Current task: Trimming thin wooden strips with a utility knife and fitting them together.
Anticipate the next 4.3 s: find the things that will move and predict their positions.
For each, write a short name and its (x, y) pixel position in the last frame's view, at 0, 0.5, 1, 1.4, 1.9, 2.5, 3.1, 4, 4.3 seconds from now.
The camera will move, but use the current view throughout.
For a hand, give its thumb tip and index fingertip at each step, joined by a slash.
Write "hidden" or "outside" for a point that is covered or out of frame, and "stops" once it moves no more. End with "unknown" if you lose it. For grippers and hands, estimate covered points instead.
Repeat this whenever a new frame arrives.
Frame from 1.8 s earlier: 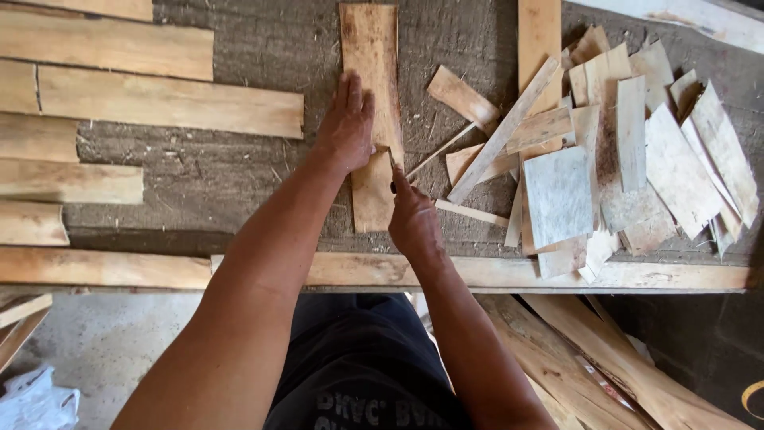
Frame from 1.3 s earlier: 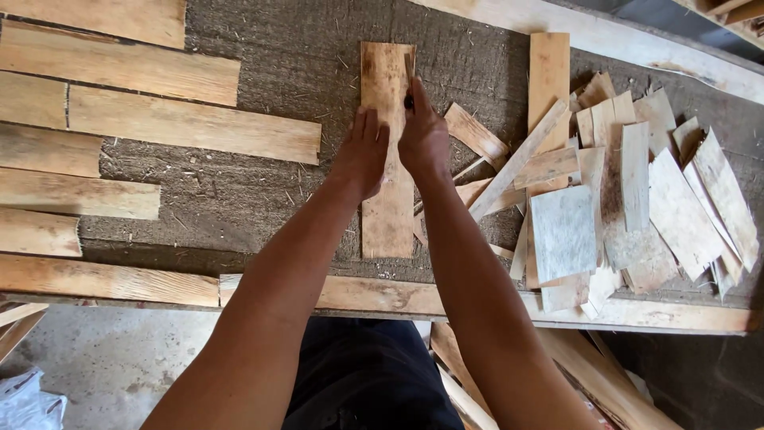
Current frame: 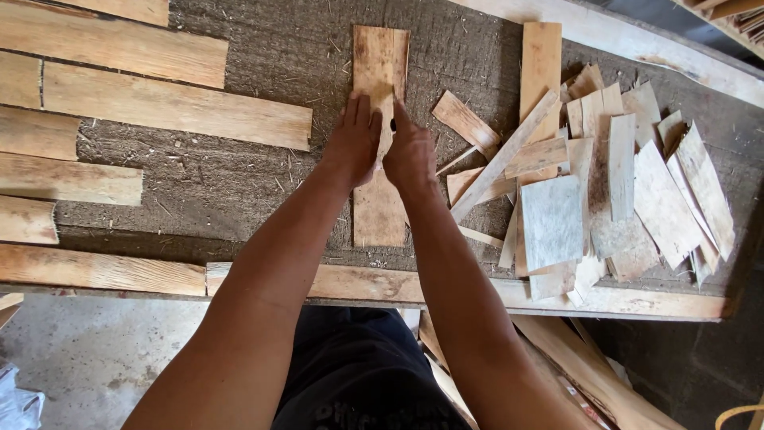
red utility knife: (394, 113) (395, 176) (396, 198) (417, 215) (426, 203) (427, 191) (418, 201) (417, 196) (416, 195)
short wooden strip with dark-stained end: (375, 84) (375, 84) (375, 84) (375, 84) (390, 157) (391, 167) (381, 166) stops
left hand: (365, 149)/(376, 106) (387, 145)/(377, 106) (384, 174)/(379, 110) (368, 153)/(381, 104) (397, 139)/(372, 108) (376, 139)/(360, 112) (367, 196)/(358, 179) (357, 199)/(357, 190) (360, 197)/(357, 187)
right hand: (404, 138)/(402, 99) (401, 199)/(399, 162) (408, 226)/(402, 181) (415, 243)/(404, 206) (389, 238)/(414, 193) (391, 227)/(411, 186) (384, 239)/(402, 197) (384, 232)/(400, 196) (386, 230)/(399, 193)

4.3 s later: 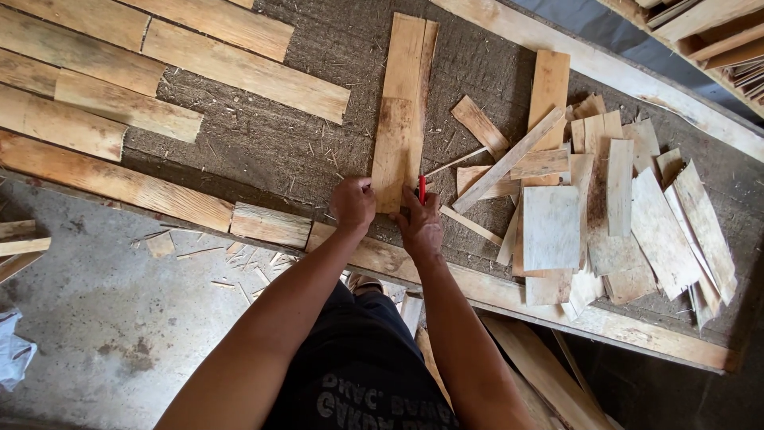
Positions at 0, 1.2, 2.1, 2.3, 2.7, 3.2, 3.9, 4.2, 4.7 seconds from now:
red utility knife: (421, 189) (422, 187) (419, 187) (418, 186) (420, 188) (422, 188) (423, 189) (424, 185) (414, 156)
left hand: (371, 190)/(370, 181) (364, 182)/(369, 173) (372, 176)/(369, 176) (375, 166)/(378, 162) (368, 170)/(388, 144) (366, 175)/(388, 146) (386, 196)/(392, 148) (378, 180)/(394, 146) (399, 188)/(402, 147)
right hand: (391, 218)/(406, 186) (389, 219)/(406, 184) (388, 220)/(404, 186) (387, 220)/(403, 186) (389, 222)/(404, 188) (389, 222)/(406, 187) (390, 223)/(408, 187) (406, 205)/(410, 182) (410, 177)/(420, 148)

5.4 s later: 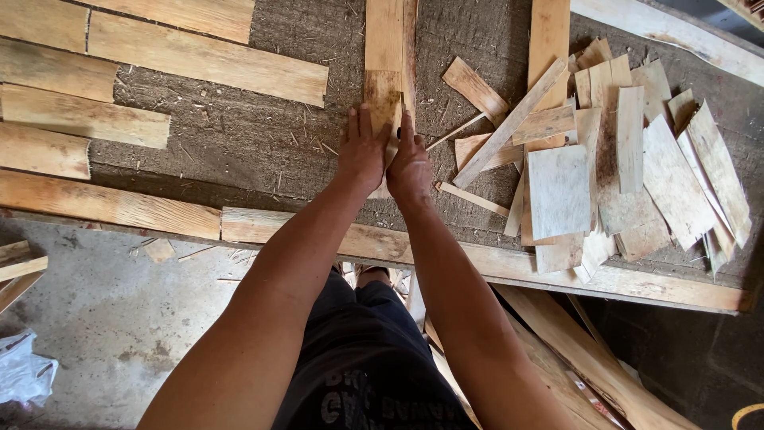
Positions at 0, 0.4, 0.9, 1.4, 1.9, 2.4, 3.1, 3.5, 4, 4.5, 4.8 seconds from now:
red utility knife: (402, 123) (403, 123) (402, 122) (402, 125) (402, 132) (403, 147) (407, 164) (406, 179) (405, 201) (406, 215) (413, 215)
left hand: (384, 157)/(389, 120) (389, 152)/(389, 119) (376, 159)/(388, 119) (370, 170)/(387, 119) (374, 169)/(386, 120) (372, 169)/(387, 119) (377, 159)/(392, 116) (396, 156)/(390, 119) (400, 176)/(388, 119) (387, 178)/(389, 117) (375, 169)/(389, 121)
right hand: (399, 152)/(409, 111) (392, 152)/(411, 113) (403, 145)/(409, 109) (407, 144)/(407, 117) (406, 152)/(407, 126) (410, 167)/(409, 141) (416, 187)/(412, 155) (414, 198)/(409, 168) (413, 222)/(409, 189) (415, 242)/(411, 205) (423, 235)/(412, 203)

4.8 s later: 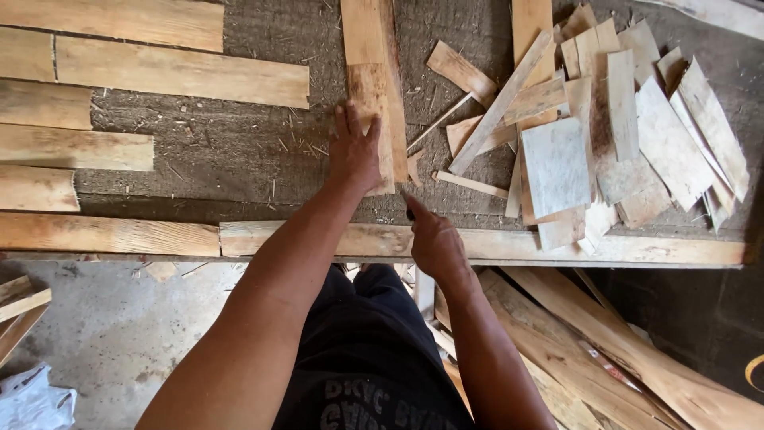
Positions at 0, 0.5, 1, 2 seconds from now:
red utility knife: (408, 207) (394, 89) (391, 90) (393, 151)
right hand: (421, 225)/(406, 194) (403, 120)/(402, 75) (398, 120)/(398, 76) (405, 178)/(399, 137)

